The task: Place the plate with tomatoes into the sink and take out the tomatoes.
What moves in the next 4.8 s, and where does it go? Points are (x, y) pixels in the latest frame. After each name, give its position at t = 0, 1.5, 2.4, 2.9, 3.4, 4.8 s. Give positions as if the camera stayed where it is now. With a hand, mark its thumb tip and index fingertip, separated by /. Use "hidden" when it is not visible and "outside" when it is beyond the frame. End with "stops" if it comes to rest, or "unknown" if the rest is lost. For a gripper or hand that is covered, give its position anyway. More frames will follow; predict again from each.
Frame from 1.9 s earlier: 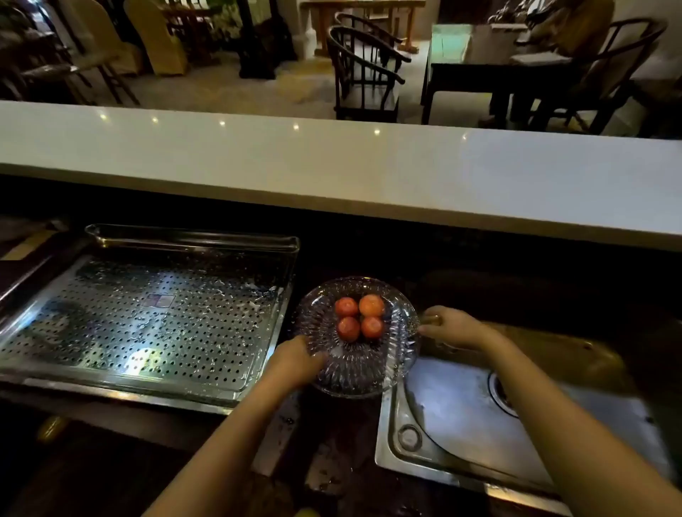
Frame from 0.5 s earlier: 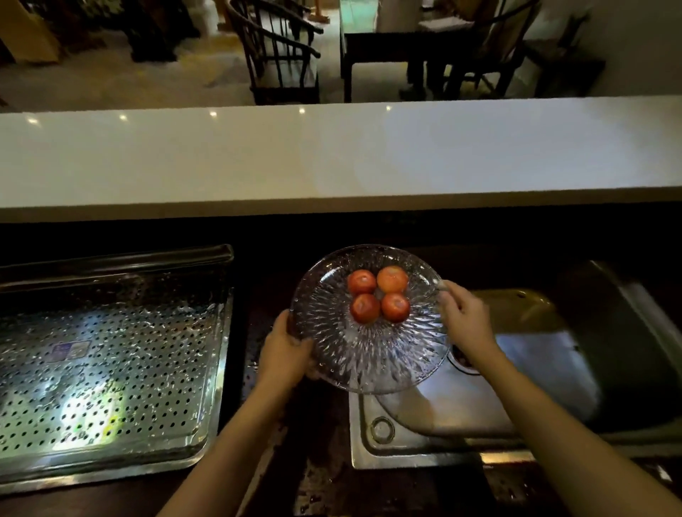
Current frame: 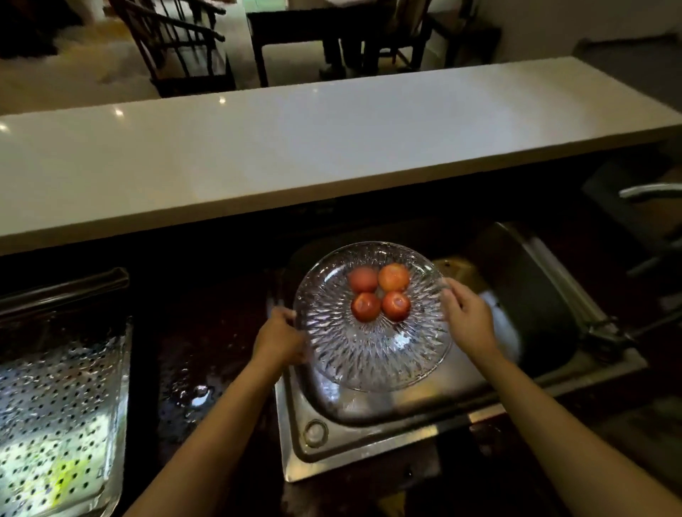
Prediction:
clear patterned glass plate: (374, 316) (389, 342) stops
orange-red tomato: (393, 277) (401, 321) (402, 322) (402, 322) (402, 322) hidden
red tomato: (363, 279) (382, 322) stops
red tomato: (365, 307) (386, 342) (386, 340) (374, 330) (301, 292) (225, 318)
red tomato: (395, 306) (405, 340) (405, 337) (398, 323) (327, 273) (248, 303)
left hand: (308, 334)/(296, 317) (347, 356)/(334, 349) (398, 347)/(383, 333) (383, 339)/(373, 322) (312, 300)/(295, 280) (242, 315)/(212, 287)
right hand: (444, 289)/(435, 279) (434, 326)/(440, 328) (399, 348)/(410, 330) (397, 333)/(396, 315) (327, 284)/(323, 261) (289, 298)/(280, 269)

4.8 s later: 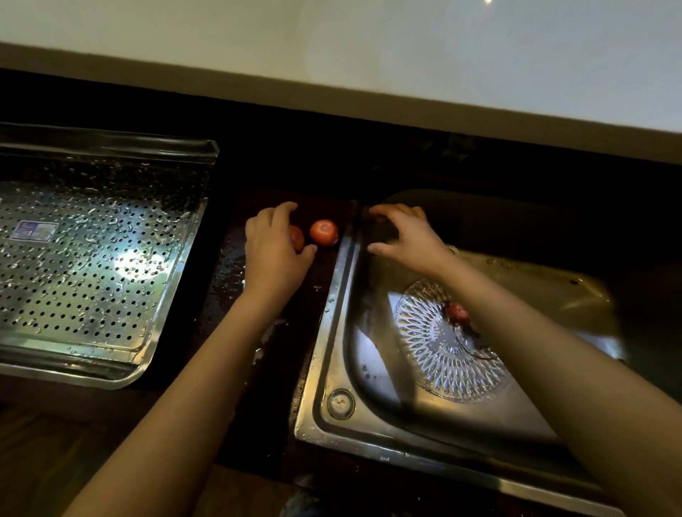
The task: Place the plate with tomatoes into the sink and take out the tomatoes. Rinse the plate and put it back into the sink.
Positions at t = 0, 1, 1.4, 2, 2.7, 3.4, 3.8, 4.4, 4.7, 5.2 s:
orange-red tomato: hidden (484, 321) (481, 321) (481, 296) (378, 255) (322, 258) stops
red tomato: (457, 312) (460, 312) (458, 312) (451, 292) (337, 274) (290, 267) stops
left hand: (312, 244)/(292, 200) (457, 325)/(458, 291) (458, 323)/(462, 299) (454, 308)/(453, 277) (350, 290)/(338, 257) (304, 280)/(280, 251) (302, 283)/(276, 246) (436, 277)/(425, 257) (412, 306)/(396, 286) (413, 303)/(406, 294)
right hand: (370, 246)/(372, 207) (491, 337)/(502, 303) (476, 332)/(489, 308) (477, 310)/(485, 281) (373, 275)/(375, 236) (312, 273)/(328, 240) (312, 275)/(330, 235) (480, 281)/(486, 270) (516, 342)/(528, 335) (525, 353)/(531, 355)

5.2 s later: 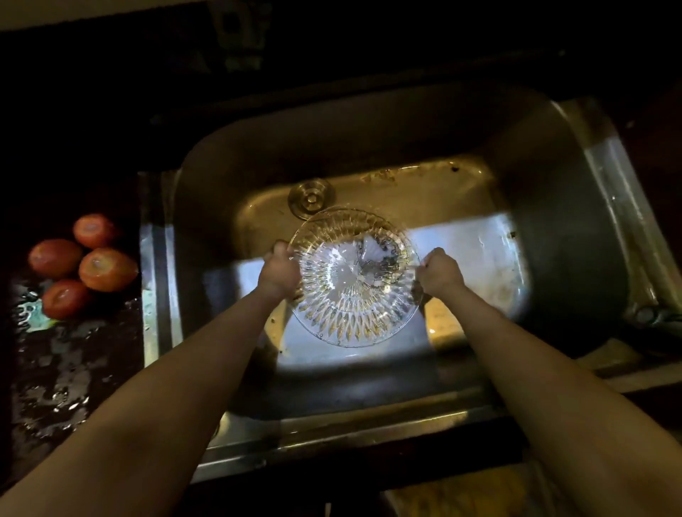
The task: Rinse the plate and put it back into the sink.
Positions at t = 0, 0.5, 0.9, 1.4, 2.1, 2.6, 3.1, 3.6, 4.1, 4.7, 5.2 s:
clear patterned glass plate: (355, 277) (402, 250) (462, 214) (522, 202) (557, 179) (559, 178) (594, 200) (666, 184) (666, 209) (645, 202) outside
left hand: (293, 259)/(286, 251) (323, 218)/(319, 210) (362, 168)/(364, 157) (413, 165)/(417, 158) (438, 150)/(434, 138) (439, 150)/(436, 138) (456, 158)/(455, 144) (650, 203)/(641, 137) (593, 184)/(598, 126) outside (613, 261)/(647, 185)
right hand: (419, 264)/(427, 263) (489, 221)/(485, 227) outside/(669, 215) outside/(677, 309) outside/(664, 295) outside/(655, 289) outside outside outside outside outside

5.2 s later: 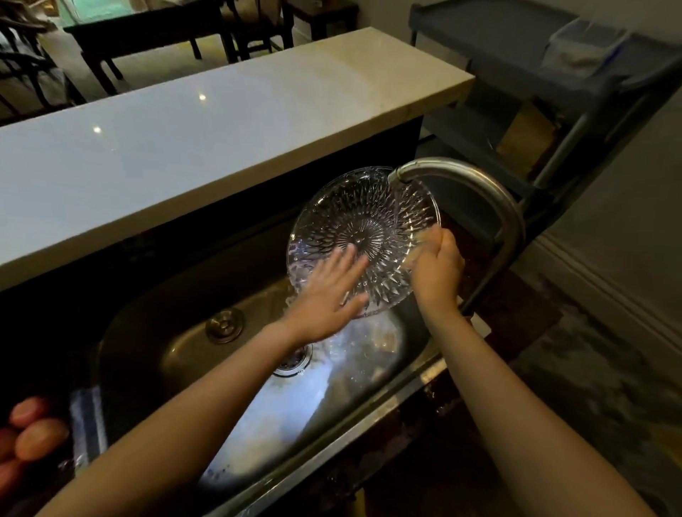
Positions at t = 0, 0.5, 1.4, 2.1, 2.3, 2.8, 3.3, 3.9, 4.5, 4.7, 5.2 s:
clear patterned glass plate: (364, 241) (359, 247) (380, 239) (344, 256) (332, 255) (328, 265) (326, 256) (319, 262) (353, 256) (349, 260) (356, 254)
left hand: (367, 293)/(363, 252) (369, 215)/(365, 185) (386, 277)/(376, 239) (277, 241)/(294, 243) (272, 252)/(284, 237) (265, 245)/(286, 247) (271, 242)/(283, 238) (259, 251)/(275, 247) (346, 255)/(322, 230) (414, 243)/(407, 210) (397, 252)/(395, 221)
right hand: (438, 225)/(417, 235) (442, 230)/(419, 241) (455, 216)/(433, 234) (423, 227)/(404, 241) (389, 238)/(383, 237) (385, 228)/(394, 228) (318, 279)/(321, 243) (346, 253)/(360, 222) (418, 221)/(405, 231) (421, 230)/(408, 234) (428, 232)/(416, 236)

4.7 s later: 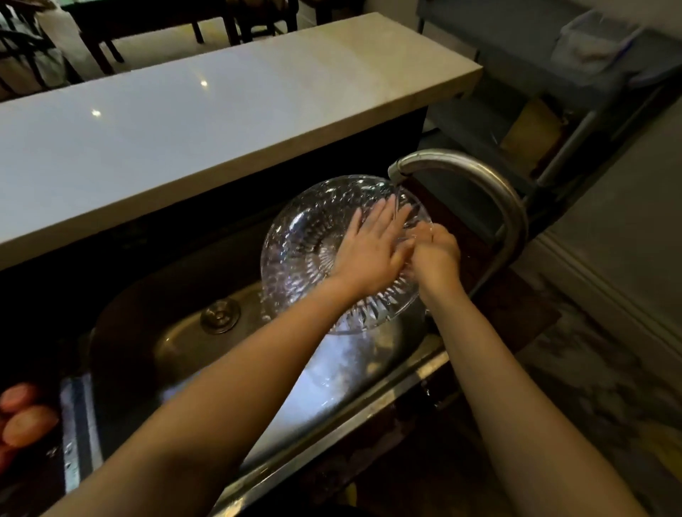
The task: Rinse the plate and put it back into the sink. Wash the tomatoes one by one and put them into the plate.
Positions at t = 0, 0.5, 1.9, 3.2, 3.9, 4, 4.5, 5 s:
clear patterned glass plate: (346, 254) (353, 248) (267, 311) (243, 377) stops
orange-red tomato: (30, 425) (30, 425) (30, 425) (30, 425) (30, 425) (30, 425) (25, 427) (17, 376)
left hand: (413, 239)/(407, 204) (395, 247)/(394, 215) (210, 255)/(213, 283) (189, 408)/(182, 409) (20, 470)/outside (1, 482)/outside (8, 469)/outside outside
right hand: (421, 225)/(407, 228) (428, 227)/(415, 232) (288, 322)/(283, 341) (286, 337)/(290, 328) (95, 380)/(96, 353) (62, 406)/(62, 373) (18, 447)/(30, 395) (21, 393)/(12, 353)

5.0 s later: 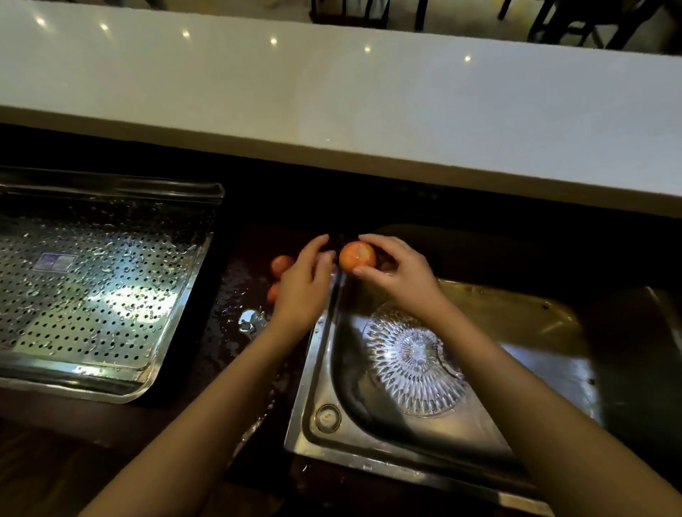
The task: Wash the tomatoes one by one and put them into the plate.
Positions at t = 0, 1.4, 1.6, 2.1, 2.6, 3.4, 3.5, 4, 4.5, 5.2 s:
orange-red tomato: (357, 257) outside outside hidden hidden outside outside outside outside (681, 392)
left hand: (325, 253)/(326, 234) outside outside outside outside outside outside outside outside outside/(677, 397)
right hand: (354, 271)/(358, 237) outside outside outside outside outside outside outside outside (653, 390)/(671, 363)

